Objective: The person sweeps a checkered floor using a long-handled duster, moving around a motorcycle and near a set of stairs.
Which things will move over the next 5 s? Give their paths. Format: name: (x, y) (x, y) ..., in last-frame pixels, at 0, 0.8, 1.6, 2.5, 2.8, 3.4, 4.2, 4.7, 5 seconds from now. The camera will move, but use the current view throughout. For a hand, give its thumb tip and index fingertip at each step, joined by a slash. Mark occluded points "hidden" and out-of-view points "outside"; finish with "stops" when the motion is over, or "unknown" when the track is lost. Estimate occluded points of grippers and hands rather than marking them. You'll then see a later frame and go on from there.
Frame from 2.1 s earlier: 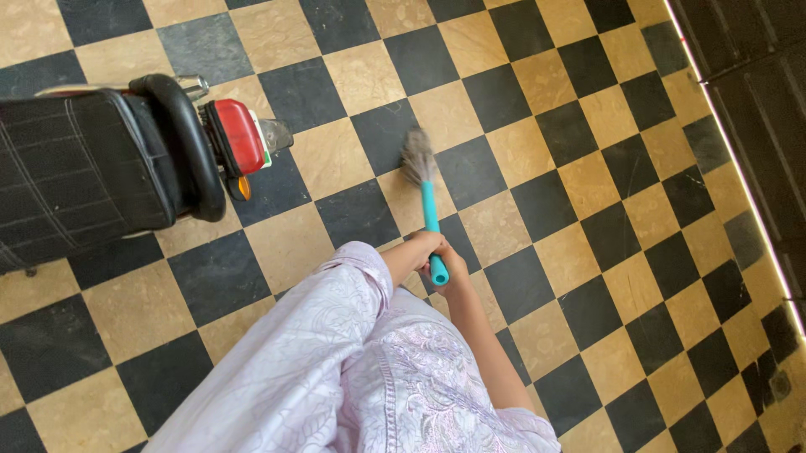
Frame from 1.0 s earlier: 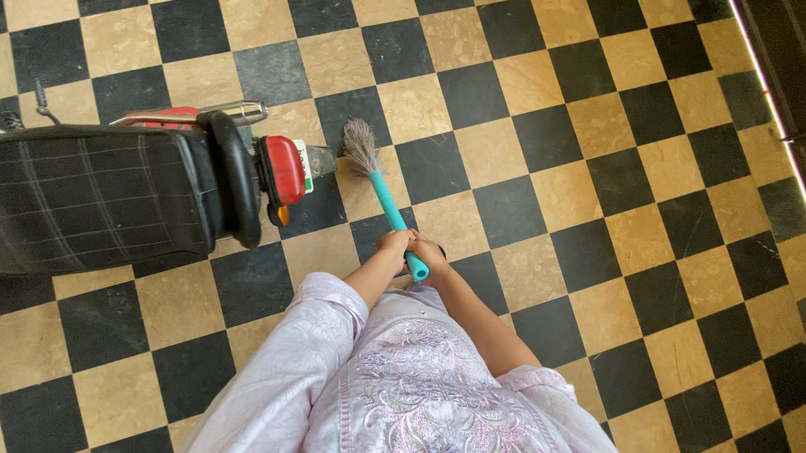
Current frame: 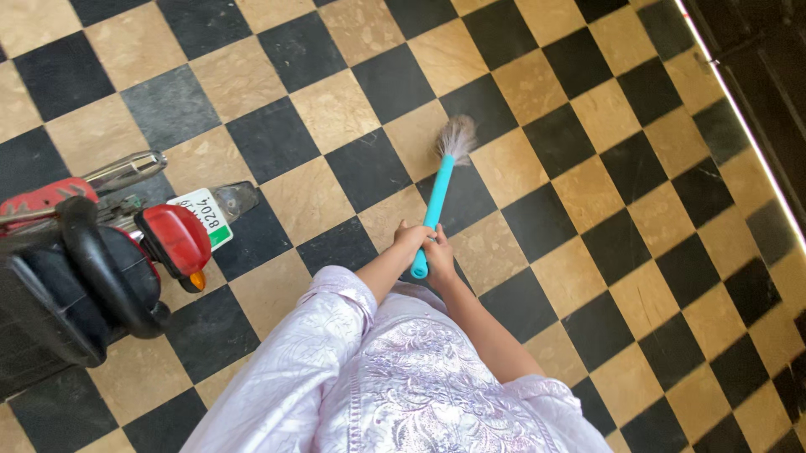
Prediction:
teal-handled duster broom: (440, 190) (317, 179) (410, 132) (248, 124) (271, 83) (285, 46) (175, 44) outside outside
left hand: (432, 235)/(405, 224) (358, 204)/(358, 209) (416, 166)/(416, 167) (304, 152)/(305, 157) (319, 120)/(320, 127) (304, 91)/(294, 88) (234, 58)/(241, 69) (324, 32)/(325, 44) (325, 13)/(327, 17)
right hand: (420, 237)/(436, 224) (354, 216)/(352, 200) (410, 171)/(407, 172) (291, 158)/(284, 153) (305, 122)/(300, 117) (289, 92)/(289, 92) (227, 65)/(228, 70) (317, 39)/(319, 45) (312, 12)/(312, 15)

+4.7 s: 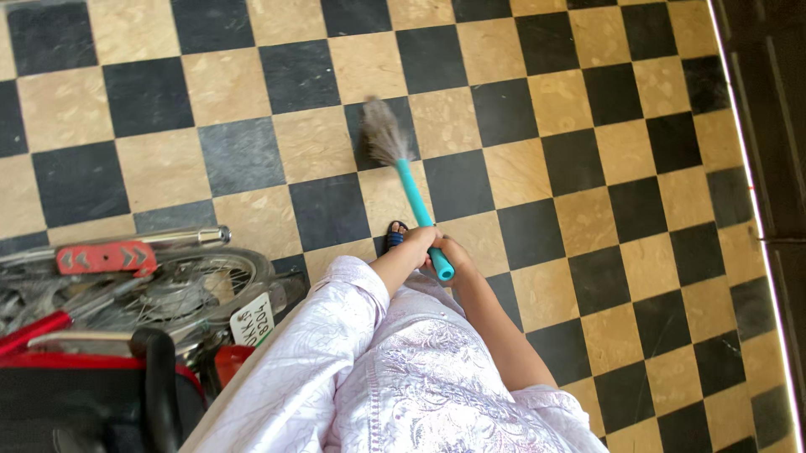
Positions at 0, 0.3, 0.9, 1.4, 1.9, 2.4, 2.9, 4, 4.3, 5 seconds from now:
teal-handled duster broom: (411, 186) (444, 167) (346, 125) (345, 121) (420, 86) (367, 45) (209, 60) (261, 23) (184, 26) (207, 51)
left hand: (438, 231)/(434, 237) (443, 210)/(443, 211) (382, 160)/(379, 160) (385, 145)/(385, 153) (440, 126)/(439, 133) (384, 94)/(359, 99) (262, 70)/(266, 82) (290, 62)/(282, 60) (244, 54)/(240, 57) (268, 75)/(269, 85)
right hand: (431, 240)/(429, 240) (434, 215)/(431, 213) (377, 170)/(374, 169) (383, 156)/(377, 157) (434, 128)/(431, 135) (377, 95)/(372, 95) (258, 82)/(257, 86) (278, 65)/(276, 62) (237, 63)/(232, 63) (261, 78)/(262, 87)

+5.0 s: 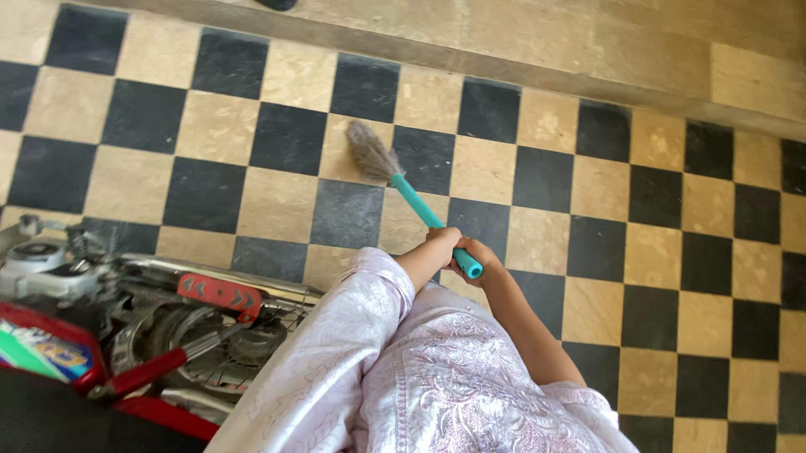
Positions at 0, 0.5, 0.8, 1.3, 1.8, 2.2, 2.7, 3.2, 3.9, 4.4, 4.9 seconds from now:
teal-handled duster broom: (413, 198) (436, 181) (357, 173) (283, 168) (310, 102) (221, 98) (206, 108) (246, 58) (149, 106) (149, 35) (28, 41)
left hand: (457, 236)/(450, 236) (447, 225)/(443, 217) (391, 206)/(386, 204) (343, 184)/(334, 192) (353, 138)/(350, 137) (281, 123)/(276, 127) (274, 116)/(272, 123) (296, 93)/(293, 93) (210, 106)/(221, 106) (205, 54)/(209, 65) (93, 55)/(101, 58)
right hand: (453, 239)/(448, 242) (439, 229)/(436, 219) (381, 215)/(375, 207) (337, 195)/(330, 193) (343, 141)/(339, 139) (270, 132)/(265, 132) (267, 125)/(260, 125) (289, 97)/(282, 93) (207, 109)/(201, 114) (190, 58)/(189, 63) (73, 53)/(73, 59)

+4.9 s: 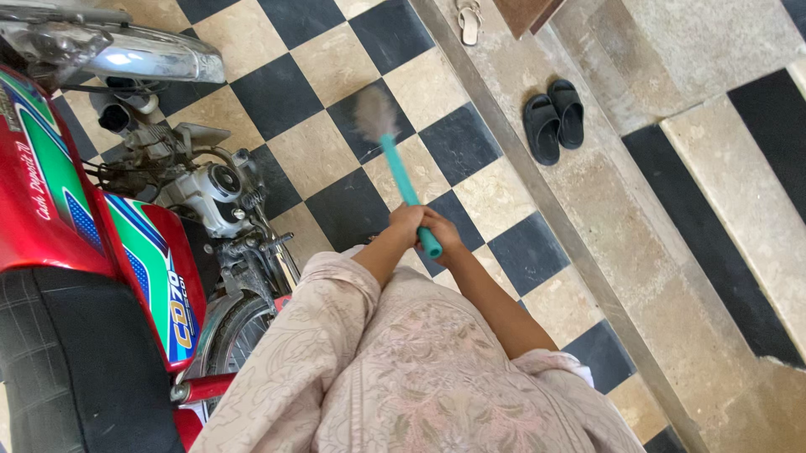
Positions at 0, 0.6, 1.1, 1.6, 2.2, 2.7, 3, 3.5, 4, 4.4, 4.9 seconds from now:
teal-handled duster broom: (398, 170) (397, 151) (487, 227) (522, 328) (536, 307) (546, 412) outside (619, 402) (621, 430) outside (712, 439)
left hand: (423, 208)/(424, 207) (423, 193)/(423, 203) (470, 282)/(467, 282) (478, 346)/(483, 343) (498, 342)/(494, 344) (498, 446)/(491, 446) outside (570, 425)/(571, 411) (574, 452)/(572, 447) outside outside/(663, 449)
right hand: (418, 217)/(411, 211) (418, 198)/(413, 197) (461, 276)/(463, 270) (478, 332)/(485, 329) (499, 338)/(505, 332) (501, 438)/(503, 428) outside (576, 436)/(571, 426) outside/(580, 447) outside (680, 452)/(678, 445)

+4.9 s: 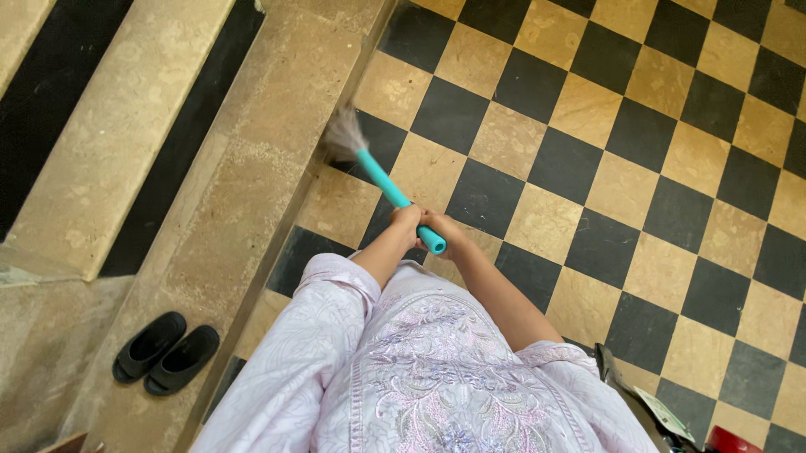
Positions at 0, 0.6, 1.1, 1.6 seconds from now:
teal-handled duster broom: (384, 181) (446, 194) (480, 184) (374, 151)
left hand: (426, 207)/(420, 206) (475, 245)/(473, 253) (463, 226)/(460, 219) (400, 187)/(396, 185)
right hand: (416, 219)/(410, 212) (457, 245)/(454, 239) (448, 225)/(453, 222) (385, 197)/(384, 192)

